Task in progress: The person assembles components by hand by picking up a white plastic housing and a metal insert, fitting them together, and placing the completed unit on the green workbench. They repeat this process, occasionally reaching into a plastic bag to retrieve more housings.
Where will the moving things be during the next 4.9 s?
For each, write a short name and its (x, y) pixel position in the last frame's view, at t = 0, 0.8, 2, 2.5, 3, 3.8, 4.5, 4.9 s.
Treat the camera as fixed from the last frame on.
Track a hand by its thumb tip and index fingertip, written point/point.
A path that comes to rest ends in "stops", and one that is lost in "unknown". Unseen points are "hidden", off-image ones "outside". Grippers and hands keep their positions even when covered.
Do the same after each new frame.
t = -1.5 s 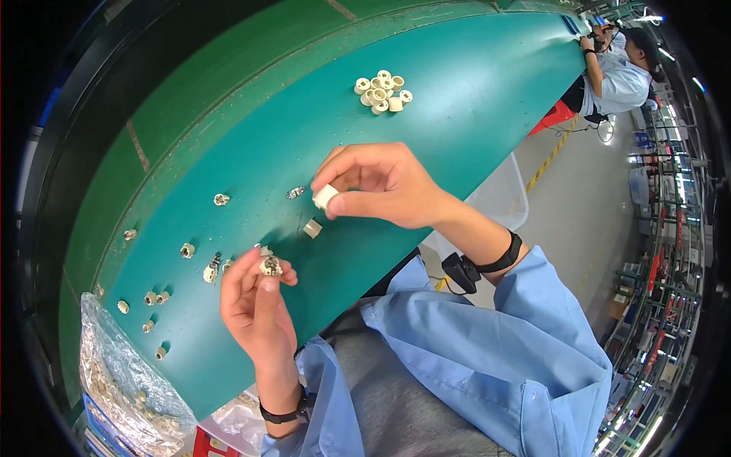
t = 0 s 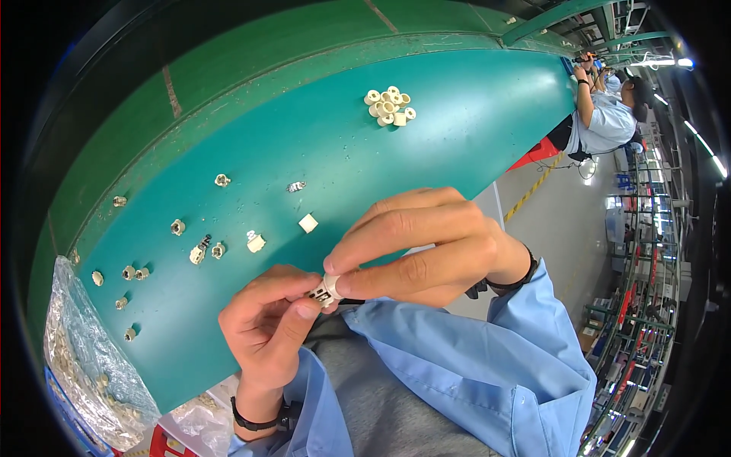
cream plastic housing: (331, 284) (414, 206) (442, 0) stops
cream insert with metal contacts: (320, 296) (394, 218) (437, 6) stops
cream plastic housing: hidden hidden hidden (404, 92) (360, 152) (306, 249) (305, 220) (323, 9)
cream insert with metal contacts: (222, 181) (222, 181) (222, 181) (226, 181) (248, 201) (305, 265) (278, 230) (306, 97)
left hand: (309, 302)/(309, 277) (288, 231)/(287, 204) (271, 273)/(269, 257) (222, 194)/(216, 173) (254, 216)/(246, 189) (302, 271)/(293, 243) (274, 239)/(265, 208) (250, 259)/(253, 245)
right hand: (358, 287)/(349, 285) (334, 239)/(318, 230) (412, 27)/(414, 13) (392, 123)/(386, 114) (367, 166)/(343, 150) (318, 269)/(317, 244) (304, 253)/(284, 227) (315, 35)/(321, 30)

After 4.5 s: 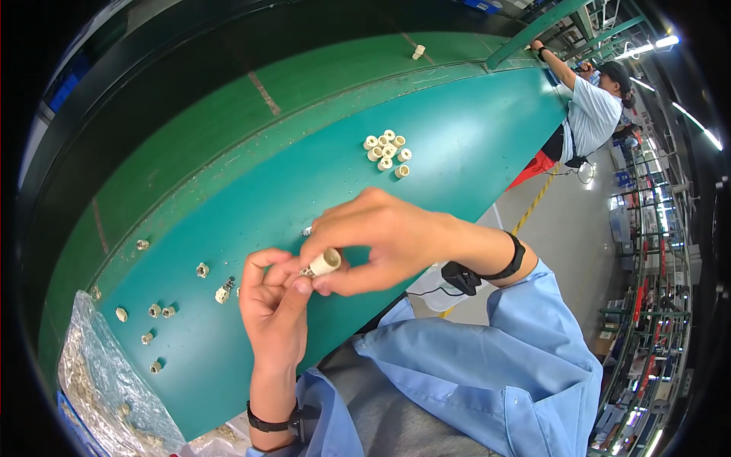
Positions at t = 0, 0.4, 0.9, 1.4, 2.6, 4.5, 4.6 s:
cream plastic housing: (326, 262) (320, 67) (390, 62) stops
cream insert with metal contacts: (308, 272) (350, 153) (387, 69) stops
cream plastic housing: hidden hidden hidden (390, 152) (323, 299) (309, 80) (309, 80)
cream insert with metal contacts: (244, 289) (244, 289) (244, 289) (244, 289) (315, 307) (307, 89) (307, 89)
cream plastic housing: (402, 171) (402, 171) (402, 171) (402, 171) (402, 171) (409, 184) (409, 184)
left hand: (298, 278)/(288, 252) (277, 296)/(278, 284) (264, 307)/(256, 296) (244, 318)/(228, 305) (317, 310)/(307, 295) (228, 304)/(221, 288) (228, 303)/(221, 288)
right hand: (326, 288)/(307, 267) (314, 82)/(318, 76) (346, 69)/(350, 55) (403, 155)/(391, 145) (345, 303)/(331, 298) (410, 188)/(409, 177) (410, 189)/(409, 177)

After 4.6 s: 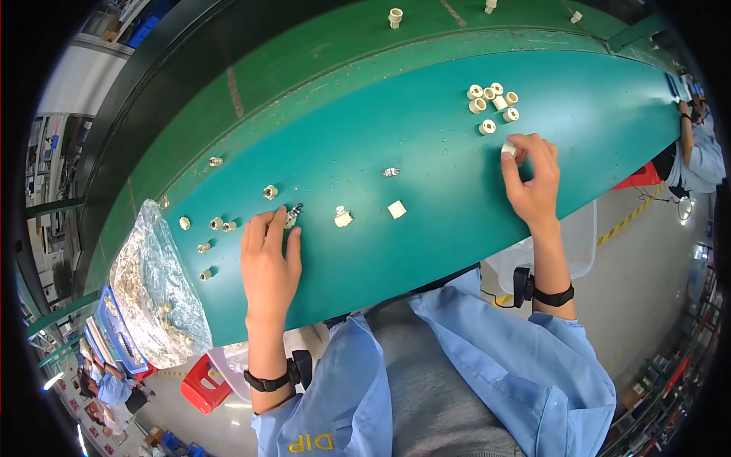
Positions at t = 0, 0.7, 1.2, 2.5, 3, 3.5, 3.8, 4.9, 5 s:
cream plastic housing: (508, 150) (340, 180) hidden (319, 189) stops
cream insert with metal contacts: (289, 221) (291, 241) (291, 265) (299, 279) (302, 281) (305, 301) (302, 306) (301, 312) (301, 313)
small metal contact piece: (295, 211) (295, 211) (300, 225) (272, 290) (274, 292) hidden hidden (286, 316) (286, 317)
left hand: (288, 230)/(284, 214) (295, 250)/(286, 235) (295, 270)/(282, 256) (304, 285)/(288, 271) (307, 287)/(292, 272) (309, 305)/(297, 283) (311, 308)/(300, 285) (300, 326)/(292, 289) (298, 327)/(293, 289)
right hand: (509, 155)/(509, 142) (350, 186)/(341, 172) (324, 220)/(315, 215) (303, 285)/(309, 277) (305, 285)/(312, 279) (297, 300)/(310, 290) (301, 308)/(313, 299) (307, 314)/(305, 311) (306, 314)/(304, 312)

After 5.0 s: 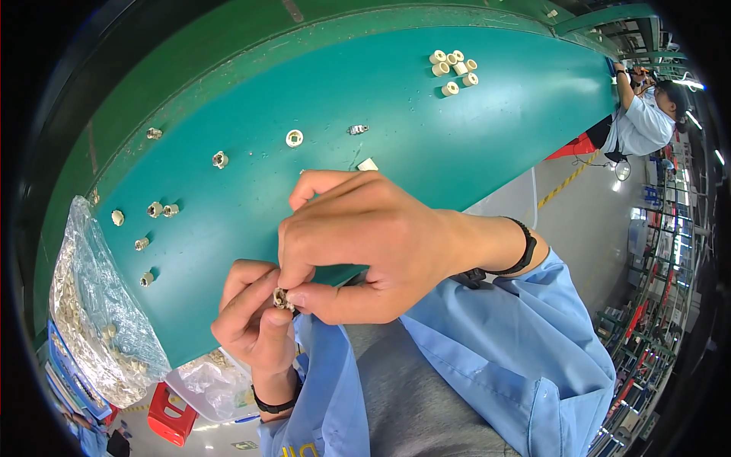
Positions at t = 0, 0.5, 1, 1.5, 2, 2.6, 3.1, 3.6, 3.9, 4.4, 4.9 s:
cream plastic housing: (295, 138) (295, 138) (295, 138) (295, 138) (283, 216) (299, 260) (294, 218) (340, 234) (413, 230) (347, 226) (345, 127)
cream insert with metal contacts: (282, 298) (289, 306) (286, 306) (265, 275) (260, 247) (282, 282) (266, 252) (330, 249) (447, 240) (359, 225) hidden
small metal contact piece: (283, 297) (290, 305) (287, 306) (267, 270) (279, 234) hidden hidden hidden hidden hidden hidden
left hand: (285, 316)/(268, 268) (286, 330)/(273, 283) (284, 330)/(272, 274) (263, 284)/(256, 256) (271, 251)/(256, 223) (278, 264)/(280, 234) (298, 213)/(297, 178) (333, 251)/(324, 204) (370, 255)/(369, 211) (352, 241)/(329, 190) (327, 136)/(334, 118)
right hand: (300, 293)/(301, 287) (308, 292)/(304, 286) (305, 296)/(303, 296) (302, 135)/(290, 122) (299, 212)/(281, 201) (332, 251)/(315, 262) (335, 209)/(300, 223) (359, 232)/(357, 227) (415, 248)/(427, 225) (356, 245)/(363, 228) (389, 161)/(390, 126)

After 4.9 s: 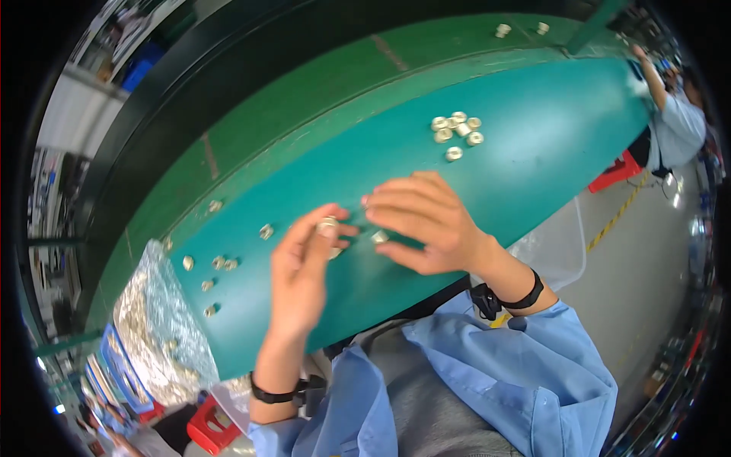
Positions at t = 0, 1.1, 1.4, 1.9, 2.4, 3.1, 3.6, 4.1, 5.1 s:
cream plastic housing: (328, 226) (434, 33) stops
cream plastic housing: (474, 138) (479, 145) (475, 149) (487, 145) (395, 218) (293, 323) (309, 320) (323, 315) (335, 291)
cream insert with metal contacts: (266, 232) (266, 232) (266, 232) (266, 232) (263, 238) (298, 320) (312, 321) (312, 321) (327, 291)
left hand: (330, 224)/(340, 205) (403, 32)/(404, 37) (392, 18)/(387, 25) (249, 237)/(236, 222) (271, 240)/(264, 232) (308, 310)/(291, 298) (317, 310)/(306, 301) (319, 316)/(305, 303) (344, 293)/(330, 277)
right hand: (385, 237)/(374, 214) (472, 158)/(473, 145) (471, 161)/(472, 148) (485, 148)/(484, 140) (407, 212)/(393, 202) (311, 325)/(302, 313) (328, 324)/(322, 314) (335, 321)/(333, 303) (342, 303)/(333, 284)

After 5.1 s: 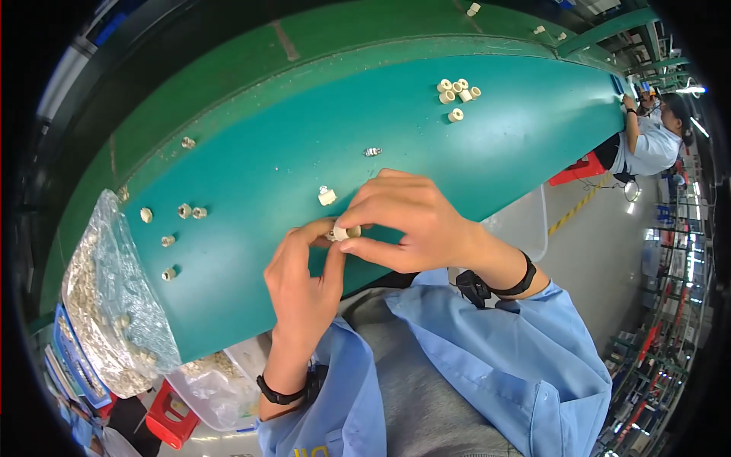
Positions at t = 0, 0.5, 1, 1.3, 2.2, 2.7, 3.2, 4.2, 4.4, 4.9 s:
cream plastic housing: (346, 232) (385, 42) (396, 3) (446, 3) stops
cream insert with metal contacts: (332, 234) (366, 59) (394, 10) (443, 10) stops
cream plastic housing: (456, 115) (456, 115) (453, 119) (463, 124) (431, 136) (386, 201) (375, 227) (387, 214) (389, 218) (376, 200)
cream insert with metal contacts: (187, 143) (187, 143) (187, 143) (188, 144) (191, 146) (331, 229) (342, 227) (363, 222) (368, 228) (354, 204)
left hand: (339, 244)/(328, 223) (332, 85)/(324, 78) (364, 23)/(351, 20) (320, 14)/(309, 5) (198, 146)/(194, 139) (351, 234)/(332, 203) (366, 254)/(363, 228) (360, 232)/(366, 206) (369, 235)/(371, 213) (351, 210)/(359, 176)
right hand: (347, 251)/(341, 226) (438, 120)/(448, 96) (448, 127)/(454, 116) (459, 129)/(460, 118) (437, 147)/(419, 123) (393, 214)/(381, 177) (400, 235)/(384, 218) (396, 227)/(386, 201) (401, 229)/(389, 207) (383, 216)/(378, 189)

